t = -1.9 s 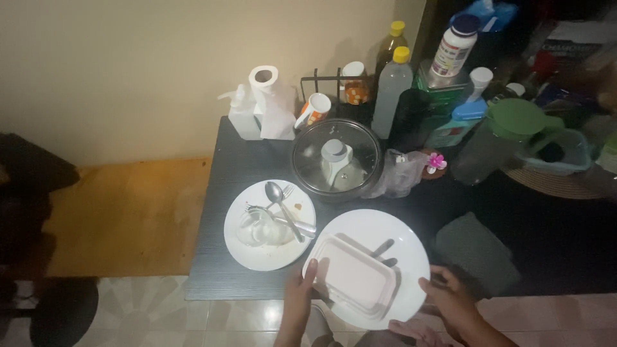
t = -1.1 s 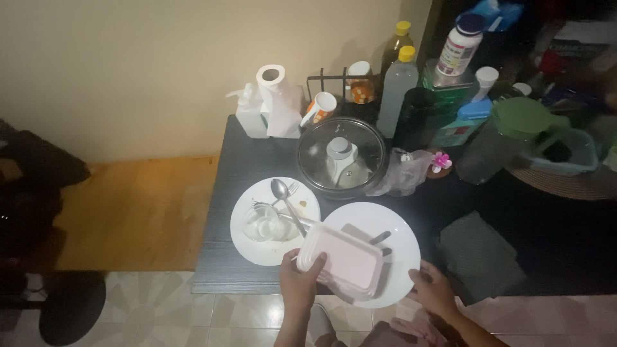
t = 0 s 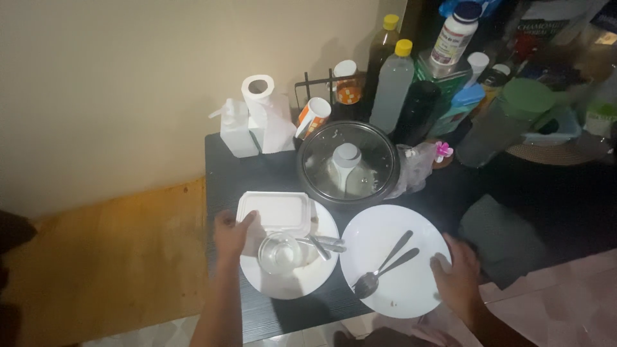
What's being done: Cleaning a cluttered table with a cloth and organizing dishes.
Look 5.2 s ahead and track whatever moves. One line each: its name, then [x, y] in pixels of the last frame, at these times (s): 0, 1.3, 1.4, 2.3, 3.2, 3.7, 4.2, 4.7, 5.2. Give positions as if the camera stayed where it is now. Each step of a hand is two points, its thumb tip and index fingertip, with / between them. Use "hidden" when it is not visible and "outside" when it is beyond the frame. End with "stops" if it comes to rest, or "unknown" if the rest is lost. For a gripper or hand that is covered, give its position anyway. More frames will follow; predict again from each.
metal spoon and fork: [384, 267] [372, 273] [372, 275] [325, 248] [318, 258] stops
clear drinking glass: [281, 254] [281, 254] [281, 254] [274, 268] [280, 263] [277, 262] [277, 260] [282, 265] [282, 266]
translucent plastic bag: [415, 168] [415, 168] [415, 168] [415, 168] [415, 168] [405, 167] [432, 176] [440, 178] [283, 223]
left hand: [253, 214]/[225, 213] [235, 315]/[222, 314] [238, 317]/[224, 315] [293, 274]/[236, 254] [304, 268]/[251, 244] [306, 274]/[248, 258] [300, 276]/[247, 265] [301, 267]/[261, 252] [240, 292]/[235, 278]
right hand: [431, 259]/[444, 240] [390, 271]/[389, 268] [390, 272]/[390, 269] [365, 261]/[357, 254] [370, 230]/[368, 218] [401, 182]/[406, 144] [463, 169]/[463, 160] [486, 168]/[487, 154] [292, 199]/[288, 186]

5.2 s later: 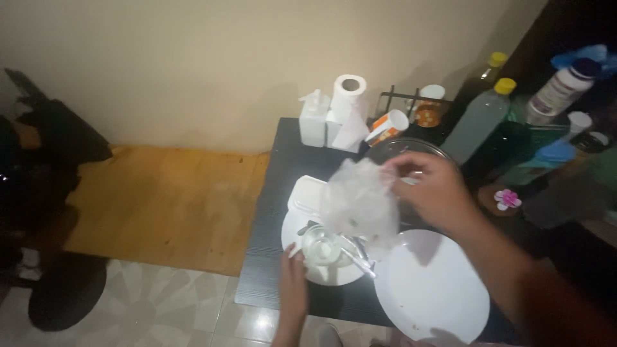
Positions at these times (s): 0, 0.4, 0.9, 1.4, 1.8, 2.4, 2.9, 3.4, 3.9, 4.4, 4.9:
large white plate: [431, 287] [431, 287] [431, 287] [431, 287] [431, 287] [431, 287] [442, 289] [439, 285] [420, 275] [427, 268] [427, 268]
white dinner plate: [327, 242] [327, 242] [327, 242] [327, 242] [327, 242] [340, 244] [333, 245] [325, 249] [309, 254] [308, 253] [319, 249]
white takeout box: [309, 197] [309, 197] [309, 197] [309, 197] [309, 197] [309, 197] [309, 197] [322, 209] [302, 214] [299, 215] [308, 209]
metal spoon and fork: [355, 256] [355, 256] [355, 256] [355, 256] [355, 256] [355, 256] [355, 256] [363, 258] [347, 261] [343, 261] [357, 261]
clear drinking glass: [321, 247] [321, 247] [321, 247] [321, 247] [321, 247] [321, 247] [321, 247] [327, 259] [310, 266] [306, 265] [319, 265]
translucent plastic bag: [360, 205] [303, 218] [289, 203] [289, 199] [313, 218] [300, 222] [297, 231] [287, 241] [267, 252] [261, 252] [268, 250]
left hand: [297, 256]/[293, 243] [293, 253]/[276, 244] [278, 222]/[269, 203] [274, 224]/[272, 210] [293, 240]/[291, 229] [301, 230]/[295, 215] [304, 248]/[297, 237] [294, 255]/[284, 241] [274, 269]/[269, 260] [271, 266]/[265, 258] [274, 263]/[262, 247]
right hand: [387, 182]/[385, 171] [309, 185]/[309, 176] [294, 180]/[297, 172] [299, 183]/[301, 175] [379, 194]/[373, 182] [489, 282]/[484, 280] [497, 292]/[510, 280] [491, 293]/[495, 282] [463, 275]/[465, 264] [360, 221]/[353, 223] [379, 225]/[369, 222]

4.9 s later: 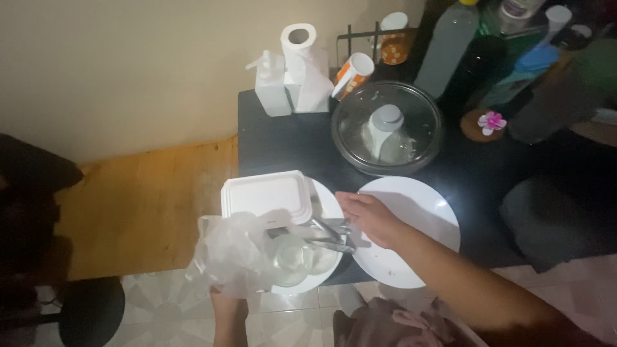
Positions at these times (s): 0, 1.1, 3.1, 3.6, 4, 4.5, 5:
white dinner plate: [289, 237] [418, 249] [309, 210] stops
white takeout box: [267, 199] [409, 209] [280, 189] stops
metal spoon and fork: [330, 242] [458, 264] [333, 228] stops
clear drinking glass: [288, 258] [423, 267] hidden hidden hidden hidden hidden
translucent plastic bag: [231, 254] [359, 239] [245, 221] stops
dark gray cloth: [545, 220] [545, 220] [542, 182] [595, 195] [487, 205] outside outside
left hand: [242, 265]/[228, 249] [366, 251]/[356, 236] unknown
right hand: [346, 201]/[337, 197] [485, 226]/[468, 219] [513, 172]/[520, 162] [540, 200]/[554, 171] [480, 220]/[481, 189] outside outside

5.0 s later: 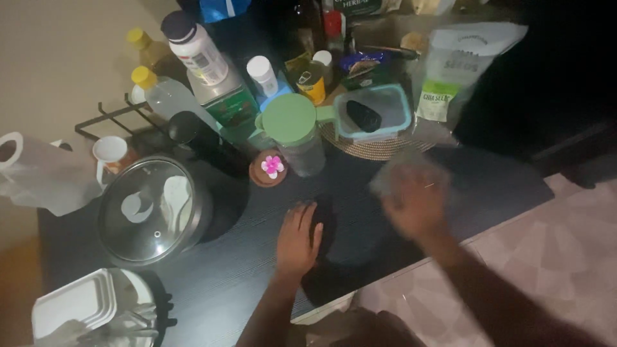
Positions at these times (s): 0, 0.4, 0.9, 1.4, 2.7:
dark gray cloth: [410, 187] [413, 204] [358, 238] [273, 273] [206, 294]
left hand: [319, 224]/[311, 204] [314, 227]/[305, 205] [283, 251]/[274, 231] [227, 311]/[216, 289] outside
right hand: [384, 203]/[387, 170] [397, 231]/[395, 196] [352, 247]/[346, 216] [285, 272]/[273, 241] [209, 325]/[195, 294]

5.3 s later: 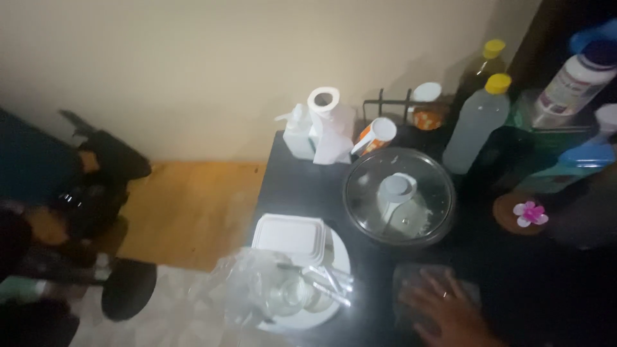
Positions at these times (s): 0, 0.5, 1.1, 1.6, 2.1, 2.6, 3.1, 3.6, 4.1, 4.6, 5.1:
dark gray cloth: [436, 301] [459, 298] [552, 302] outside [568, 346] outside outside [539, 317] outside outside outside
right hand: [419, 334]/[403, 301] [436, 310]/[425, 285] outside outside outside/[560, 318] [583, 333]/[598, 291] outside [577, 330]/[564, 308] outside outside outside

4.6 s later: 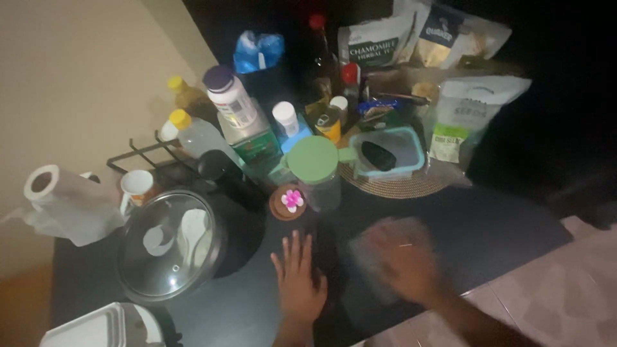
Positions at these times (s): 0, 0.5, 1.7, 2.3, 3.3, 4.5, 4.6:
dark gray cloth: [393, 257] [371, 264] [298, 282] [225, 346] [243, 308] [430, 232] [434, 233]
left hand: [319, 275]/[307, 235] [302, 273]/[290, 246] outside/[224, 328] outside outside [418, 240]/[416, 217] [412, 244]/[410, 220]
right hand: [381, 268]/[368, 234] [366, 262]/[365, 243] [283, 298]/[271, 267] outside/[203, 329] [231, 311]/[230, 282] [418, 245]/[422, 216] [415, 248]/[421, 216]

